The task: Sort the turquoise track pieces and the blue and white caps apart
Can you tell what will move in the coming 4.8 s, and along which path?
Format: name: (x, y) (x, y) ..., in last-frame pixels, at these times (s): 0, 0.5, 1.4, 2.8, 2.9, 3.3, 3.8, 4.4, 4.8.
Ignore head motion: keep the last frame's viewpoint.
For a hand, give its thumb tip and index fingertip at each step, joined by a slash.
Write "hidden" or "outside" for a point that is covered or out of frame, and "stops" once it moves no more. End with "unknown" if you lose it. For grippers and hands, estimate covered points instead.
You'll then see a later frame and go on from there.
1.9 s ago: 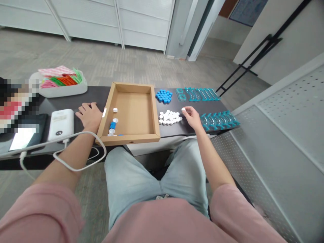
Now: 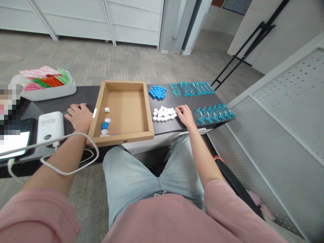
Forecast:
white cap: (107, 109) (107, 109) (128, 92) hidden hidden hidden hidden hidden hidden
white cap: (108, 120) (108, 120) (108, 120) (108, 120) (108, 120) (108, 120) (108, 120) (108, 120) (123, 113)
left hand: (84, 108)/(85, 107) (90, 108)/(86, 106) (94, 109)/(89, 106) (86, 108)/(85, 106) (86, 108)/(85, 106) (85, 109)/(86, 106) (85, 108)/(85, 106) (94, 109)/(88, 105) (94, 109)/(88, 106)
right hand: (175, 108)/(175, 110) (173, 105)/(172, 106) (126, 98)/(127, 94) (161, 118)/(163, 106) (160, 119)/(162, 107) (157, 125)/(158, 107) (165, 109)/(165, 103) (114, 123)/(107, 123) (124, 115)/(119, 114)

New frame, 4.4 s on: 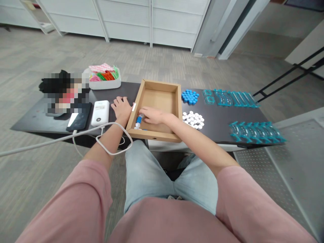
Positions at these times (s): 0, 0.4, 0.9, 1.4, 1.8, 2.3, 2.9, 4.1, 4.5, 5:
white cap: (141, 115) (156, 111) (206, 111) (203, 112) (202, 111) (199, 112) hidden hidden hidden hidden
left hand: (131, 103)/(127, 99) (131, 103)/(127, 99) (127, 101)/(125, 99) (125, 101)/(124, 99) (125, 101)/(124, 99) (125, 101)/(124, 99) (126, 101)/(125, 99) (130, 103)/(126, 98) stops
right hand: (145, 118)/(140, 118) (156, 114)/(152, 112) (203, 108)/(207, 110) (200, 111)/(203, 111) (201, 111)/(200, 111) (202, 111)/(202, 112) (200, 113)/(201, 113) (142, 128)/(137, 126) (140, 129)/(137, 129) (141, 129)/(139, 128)

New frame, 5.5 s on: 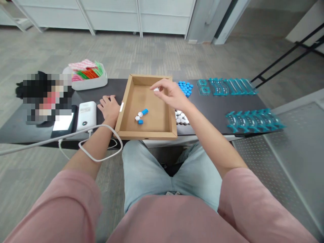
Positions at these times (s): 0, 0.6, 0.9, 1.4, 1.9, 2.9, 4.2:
white cap: (156, 90) (199, 110) (198, 110) hidden hidden hidden hidden
blue cap: (146, 111) (146, 111) (146, 111) (146, 111) (146, 112) (194, 96) hidden
blue cap: (144, 113) (144, 113) (144, 113) (144, 113) (144, 113) (144, 113) (150, 112)
right hand: (154, 93)/(151, 90) (200, 108)/(201, 109) (201, 107)/(200, 108) (181, 105)/(180, 105) (146, 115)/(142, 115) (193, 98)/(194, 96) (150, 115)/(148, 115)

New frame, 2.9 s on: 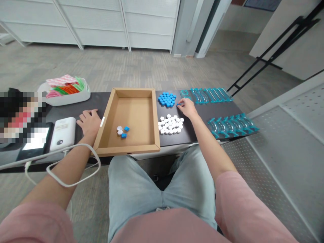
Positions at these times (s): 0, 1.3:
blue cap: (127, 129) (135, 124)
right hand: (178, 107)/(178, 105) (134, 126)/(132, 127)

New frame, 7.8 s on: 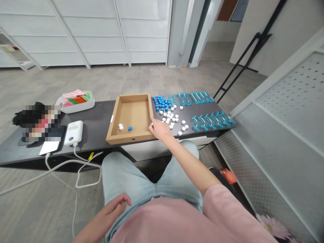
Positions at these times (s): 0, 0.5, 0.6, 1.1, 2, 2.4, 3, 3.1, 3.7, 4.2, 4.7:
shallow cardboard box: (133, 118) (118, 120) stops
blue cap: hidden hidden hidden (184, 136) (190, 131) (192, 129) (172, 118) (168, 116) (149, 114) stops
white cap: (152, 124) (138, 125) (140, 123) (177, 133) (176, 128) hidden hidden hidden hidden hidden hidden
white cap: hidden (128, 164) (129, 159) (152, 135) (158, 130) (160, 128) stops
left hand: (127, 203)/(129, 208) (133, 161)/(138, 162) (132, 157)/(139, 156) (153, 135)/(157, 132) (159, 130)/(160, 128) (162, 132)/(161, 129) (87, 114)/(85, 113) (91, 117)/(91, 117) (99, 119)/(101, 118) stops
right hand: (150, 125)/(149, 120) (136, 126)/(134, 120) (138, 125)/(137, 118) (173, 135)/(172, 133) (174, 128)/(174, 126) (189, 125)/(188, 123) (165, 120)/(171, 119) (162, 118)/(165, 117) (149, 115)/(148, 111) (175, 112)/(176, 108) (175, 124)/(178, 113)

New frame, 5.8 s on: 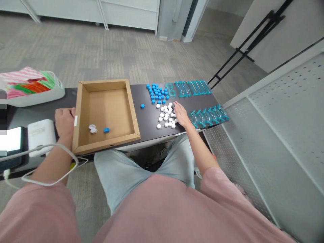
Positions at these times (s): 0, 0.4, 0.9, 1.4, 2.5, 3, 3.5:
right hand: (174, 106)/(171, 103) (163, 108)/(163, 105) (157, 105)/(157, 107) (157, 108)/(158, 108) (169, 111)/(169, 102) (161, 115)/(161, 108) (162, 127)/(162, 109)

